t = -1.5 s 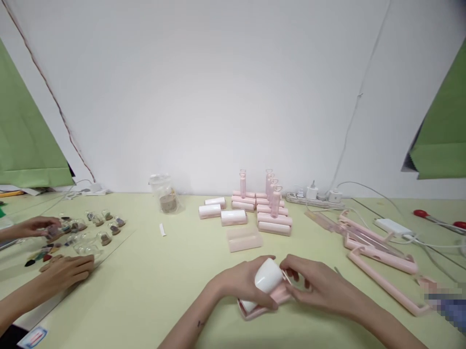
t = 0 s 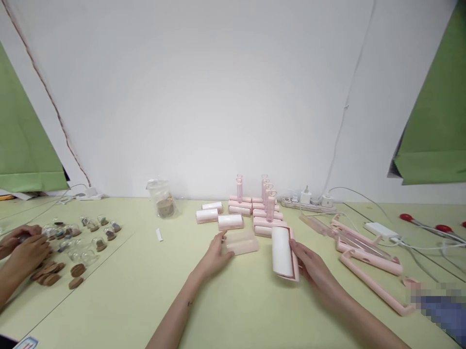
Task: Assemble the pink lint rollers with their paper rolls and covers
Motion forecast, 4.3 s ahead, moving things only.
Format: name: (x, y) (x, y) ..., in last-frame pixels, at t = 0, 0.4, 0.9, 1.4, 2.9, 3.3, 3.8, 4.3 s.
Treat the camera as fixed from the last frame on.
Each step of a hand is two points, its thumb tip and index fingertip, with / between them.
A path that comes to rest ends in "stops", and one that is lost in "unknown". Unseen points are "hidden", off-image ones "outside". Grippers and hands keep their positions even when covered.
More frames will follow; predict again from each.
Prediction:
white paper roll: (282, 252) (275, 277) (274, 285) (271, 284) (274, 286) (278, 288) (277, 289) (281, 291)
pink roller frame: (293, 256) (274, 260) (274, 271) (271, 271) (274, 272) (280, 277) (282, 277) (285, 279)
translucent pink roller cover: (241, 242) (275, 289) (274, 292) (271, 291) (274, 291) (278, 293) (277, 294) (280, 297)
clear pink handle tube: hidden hidden hidden (319, 229) (274, 252) (280, 257) stops
pink heart-loop handle cap: (411, 284) (411, 284) (411, 284) (411, 284) (411, 284) (410, 278) (304, 225) (281, 234)
left hand: (235, 252)/(229, 231) (259, 297)/(257, 264) (257, 295)/(257, 264) (256, 294)/(257, 264) (268, 259)/(252, 221) (302, 246)/(300, 246) (290, 246)/(287, 255) (287, 250)/(281, 260)
right hand: (291, 239)/(282, 242) (269, 261)/(268, 254) (303, 224)/(301, 222) (310, 228)/(312, 225) (383, 251)/(377, 254) (398, 270)/(417, 277) (314, 227)/(307, 228) (273, 241)/(274, 235)

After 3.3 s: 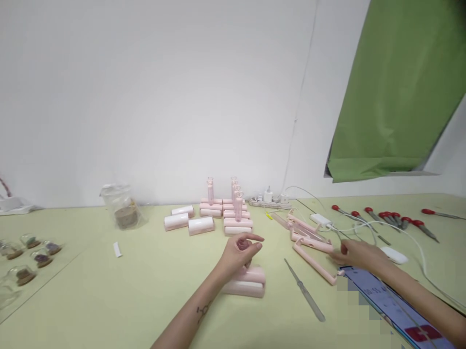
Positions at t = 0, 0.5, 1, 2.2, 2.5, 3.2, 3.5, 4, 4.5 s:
white paper roll: (244, 287) (243, 287) (247, 289) (245, 291) (245, 289) (244, 285) (244, 284) (237, 253) (241, 242)
pink roller frame: (246, 275) (247, 275) (250, 276) (249, 279) (248, 276) (249, 274) (248, 274) (238, 244) (241, 233)
translucent pink roller cover: (244, 292) (243, 293) (246, 295) (244, 297) (245, 295) (244, 291) (244, 291) (237, 257) (241, 246)
clear pink handle tube: (245, 256) (243, 255) (245, 254) (244, 257) (242, 256) (242, 254) (243, 256) (241, 231) (242, 220)
pink heart-loop handle cap: (339, 256) (264, 223) (245, 233) (245, 234) (244, 233) (245, 234) (244, 236) (243, 214) (243, 203)
left hand: (263, 243)/(262, 243) (253, 244)/(251, 253) (251, 249)/(247, 259) (244, 250)/(252, 252) (235, 235)/(249, 250) (247, 236)/(246, 246) (249, 242)/(250, 258) (206, 230)/(202, 215) (200, 236)/(196, 227)
right hand: (331, 251)/(342, 254) (272, 224)/(267, 225) (239, 241)/(240, 236) (238, 232)/(245, 240) (230, 233)/(227, 238) (233, 243)/(224, 237) (253, 253)/(243, 240) (248, 252)/(245, 244) (246, 259)/(243, 251)

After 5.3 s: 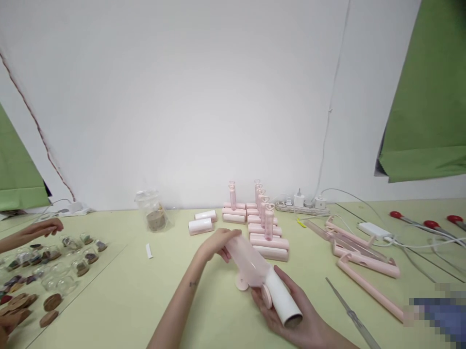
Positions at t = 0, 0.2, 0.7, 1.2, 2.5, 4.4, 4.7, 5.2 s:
white paper roll: (281, 297) (278, 295) (279, 296) (281, 315) (273, 306) (246, 296) (248, 296) (260, 320)
translucent pink roller cover: (246, 259) (227, 241) stops
pink roller frame: (371, 290) (371, 290) (371, 290) (371, 290) (371, 290) (262, 296) (265, 299) (277, 330)
round pink end cap: (242, 282) (242, 282) (236, 284) (260, 274) hidden hidden hidden hidden
round pink end cap: (267, 296) (266, 297) (267, 300) (267, 318) (272, 300) hidden hidden hidden
left hand: (241, 231)/(237, 241) (217, 226)/(217, 230) (245, 289)/(247, 274) (258, 272)/(269, 268) (276, 319)/(270, 292) (234, 261)/(247, 266) (259, 277)/(251, 261) outside/(266, 307)
right hand: (271, 268)/(253, 278) (271, 270)/(255, 273) (271, 272)/(254, 274) (267, 279)/(260, 305) (277, 297)/(263, 265) (259, 267)/(253, 273) (260, 268)/(255, 269) (277, 327)/(281, 325)

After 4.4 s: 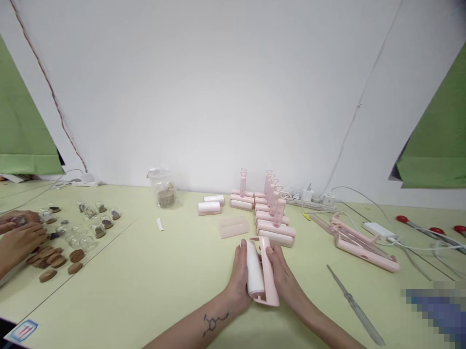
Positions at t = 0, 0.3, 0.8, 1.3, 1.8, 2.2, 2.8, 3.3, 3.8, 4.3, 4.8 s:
white paper roll: (254, 269) (258, 270) (267, 289) (269, 292) (265, 274) (273, 266) (283, 276) stops
translucent pink roller cover: (234, 227) (234, 227) (234, 227) (234, 227) (234, 227) (234, 227) (279, 290) (278, 283) stops
pink roller frame: (269, 271) (271, 274) (280, 300) (283, 300) (277, 276) (286, 267) (281, 262) stops
left hand: (245, 239)/(255, 246) (270, 254)/(260, 241) (276, 318)/(272, 280) (272, 311)/(270, 298) (272, 289)/(277, 263) (260, 248)/(253, 229) (264, 295)/(261, 264) (264, 284)/(265, 256) (263, 281)/(257, 244) (265, 282)/(260, 251) (264, 282)/(262, 256)
right hand: (268, 246)/(261, 252) (270, 247)/(263, 249) (280, 297)/(285, 296) unknown

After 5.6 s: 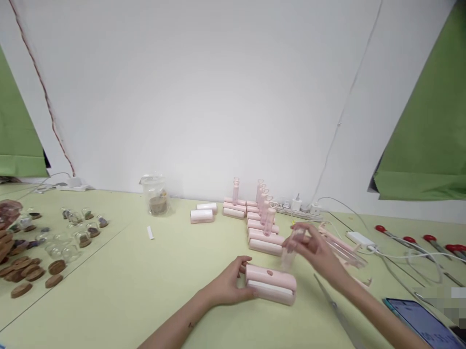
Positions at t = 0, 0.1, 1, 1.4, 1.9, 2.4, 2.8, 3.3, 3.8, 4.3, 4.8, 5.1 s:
white paper roll: (270, 289) (271, 289) (269, 292) (273, 298) (270, 300) (268, 302) (271, 301) (270, 302) (269, 303) (261, 296) (252, 289) (247, 284)
translucent pink roller cover: (270, 297) (271, 297) (272, 298) (276, 304) (272, 307) (268, 310) (271, 307) (269, 308) (269, 310) hidden hidden hidden
pink roller frame: (271, 276) (271, 277) (267, 281) (265, 286) (271, 292) (268, 288) (278, 291) (273, 290) (272, 291) (264, 286) (257, 280) (252, 276)
clear pink handle tube: (291, 250) (281, 257) (274, 256) (275, 262) (276, 264) (269, 267) (270, 267) (271, 272) (270, 271) (263, 267) (255, 262) (250, 259)
pink heart-loop handle cap: hidden hidden hidden hidden hidden (330, 234) (332, 246) (278, 244) (273, 244) (274, 247) (275, 246) (253, 234)
left hand: (258, 297)/(251, 260) (258, 296)/(253, 263) (259, 302)/(252, 274) (278, 331)/(252, 287) (287, 322)/(259, 292) (255, 311)/(242, 252) (296, 266)/(284, 270) (290, 271)/(287, 262) (290, 273)/(291, 258) unknown
right hand: (293, 235)/(293, 226) (282, 250)/(284, 239) (266, 252)/(271, 247) (269, 257)/(278, 254) (271, 255)/(277, 257) (331, 239)/(333, 243) (330, 247)/(341, 258) (276, 246)/(266, 248) (272, 247)/(269, 255) (258, 250)/(246, 256) (260, 247)/(250, 252) (247, 241)/(243, 240)

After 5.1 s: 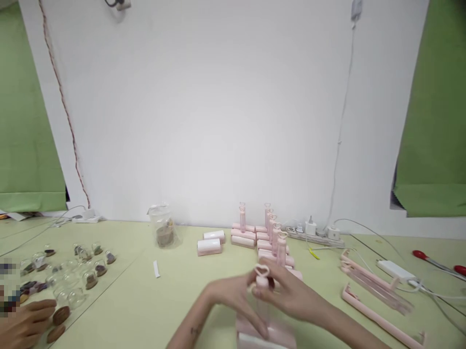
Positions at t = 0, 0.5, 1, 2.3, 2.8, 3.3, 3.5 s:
white paper roll: (262, 342) (241, 249) stops
pink roller frame: (268, 331) (242, 241) stops
clear pink handle tube: (263, 306) (241, 228) stops
pink heart-loop handle cap: (262, 275) (241, 216) stops
white paper roll: (209, 245) (209, 246) (216, 263) (306, 320) outside outside (284, 327)
translucent pink roller cover: (210, 252) (210, 252) (217, 270) (240, 277) stops
round pink end cap: hidden hidden hidden (247, 301) (249, 288) (274, 305) (262, 290)
round pink end cap: hidden hidden hidden (296, 334) outside outside outside
left hand: (263, 325)/(265, 286) (208, 257)/(199, 239) (210, 261)/(205, 257) (231, 279)/(224, 265) (255, 294)/(261, 290) (278, 317)/(281, 297) (266, 302)/(269, 283)
right hand: (256, 285)/(252, 282) (236, 221)/(237, 216) (268, 290)/(261, 274) (295, 294)/(281, 289) (280, 314)/(271, 328) (280, 318)/(272, 327) (287, 304)/(271, 315)

